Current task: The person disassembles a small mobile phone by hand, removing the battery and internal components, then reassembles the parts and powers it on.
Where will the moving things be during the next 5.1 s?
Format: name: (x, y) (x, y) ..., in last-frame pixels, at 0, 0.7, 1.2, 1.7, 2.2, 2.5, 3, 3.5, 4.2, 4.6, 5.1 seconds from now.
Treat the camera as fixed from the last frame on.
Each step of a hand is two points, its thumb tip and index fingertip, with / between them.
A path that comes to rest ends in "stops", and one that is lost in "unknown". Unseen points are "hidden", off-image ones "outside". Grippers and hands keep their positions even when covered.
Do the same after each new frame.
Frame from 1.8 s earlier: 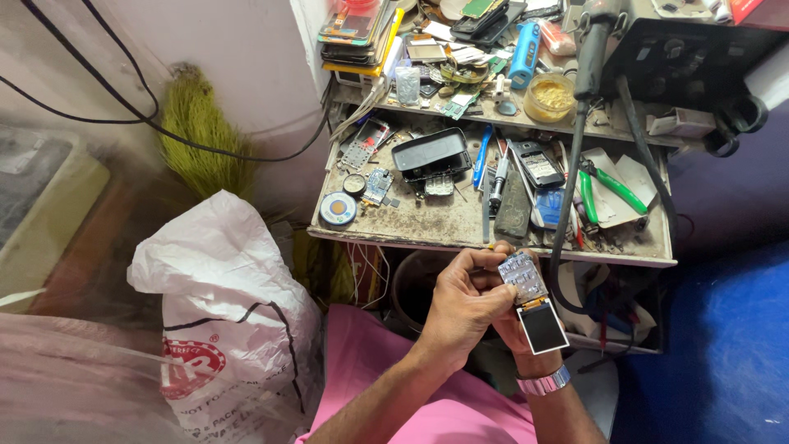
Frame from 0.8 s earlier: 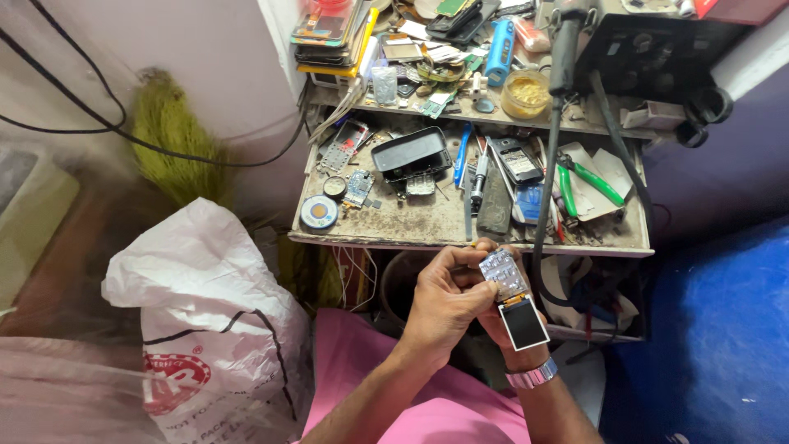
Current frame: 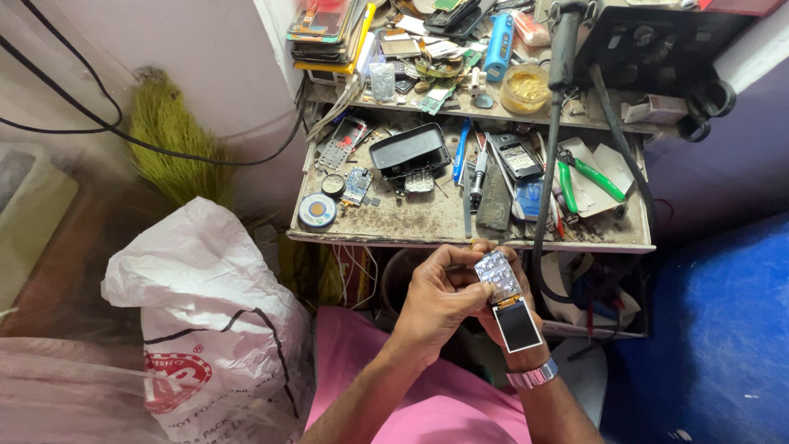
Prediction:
left hand: (489, 285)/(482, 260) (488, 284)/(481, 259) (487, 284)/(482, 260) (487, 285)/(482, 260) (486, 285)/(480, 261) (486, 285)/(481, 263) (486, 286)/(481, 264) (484, 286)/(478, 264) (486, 287)/(481, 263) (486, 282)/(477, 267) (486, 289)/(472, 273)
right hand: (534, 320)/(498, 255) (533, 320)/(495, 254) (533, 318)/(495, 253) (532, 319)/(494, 255) (528, 317)/(493, 257) (524, 315)/(491, 258) (519, 314)/(491, 259) (519, 314)/(489, 257) (508, 263)/(482, 255) (533, 315)/(487, 258) (520, 297)/(479, 264)

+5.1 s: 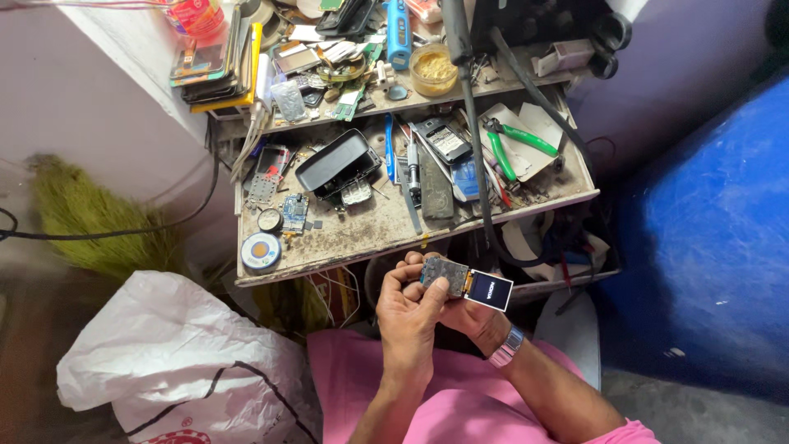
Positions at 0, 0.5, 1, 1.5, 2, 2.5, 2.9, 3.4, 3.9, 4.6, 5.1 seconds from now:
phone circuit board with screen: (467, 284) (452, 292) (400, 266) (386, 230) stops
left hand: (440, 281)/(424, 269) (426, 295)/(407, 281) (376, 274)/(355, 262) (363, 238)/(340, 226) (366, 241)/(341, 229) stops
right hand: (474, 278)/(429, 258) (440, 275)/(412, 274) (411, 248)/(359, 253) (409, 218)/(346, 217) (410, 217)/(350, 218) (413, 219)/(349, 218) (411, 220)/(346, 222) stops

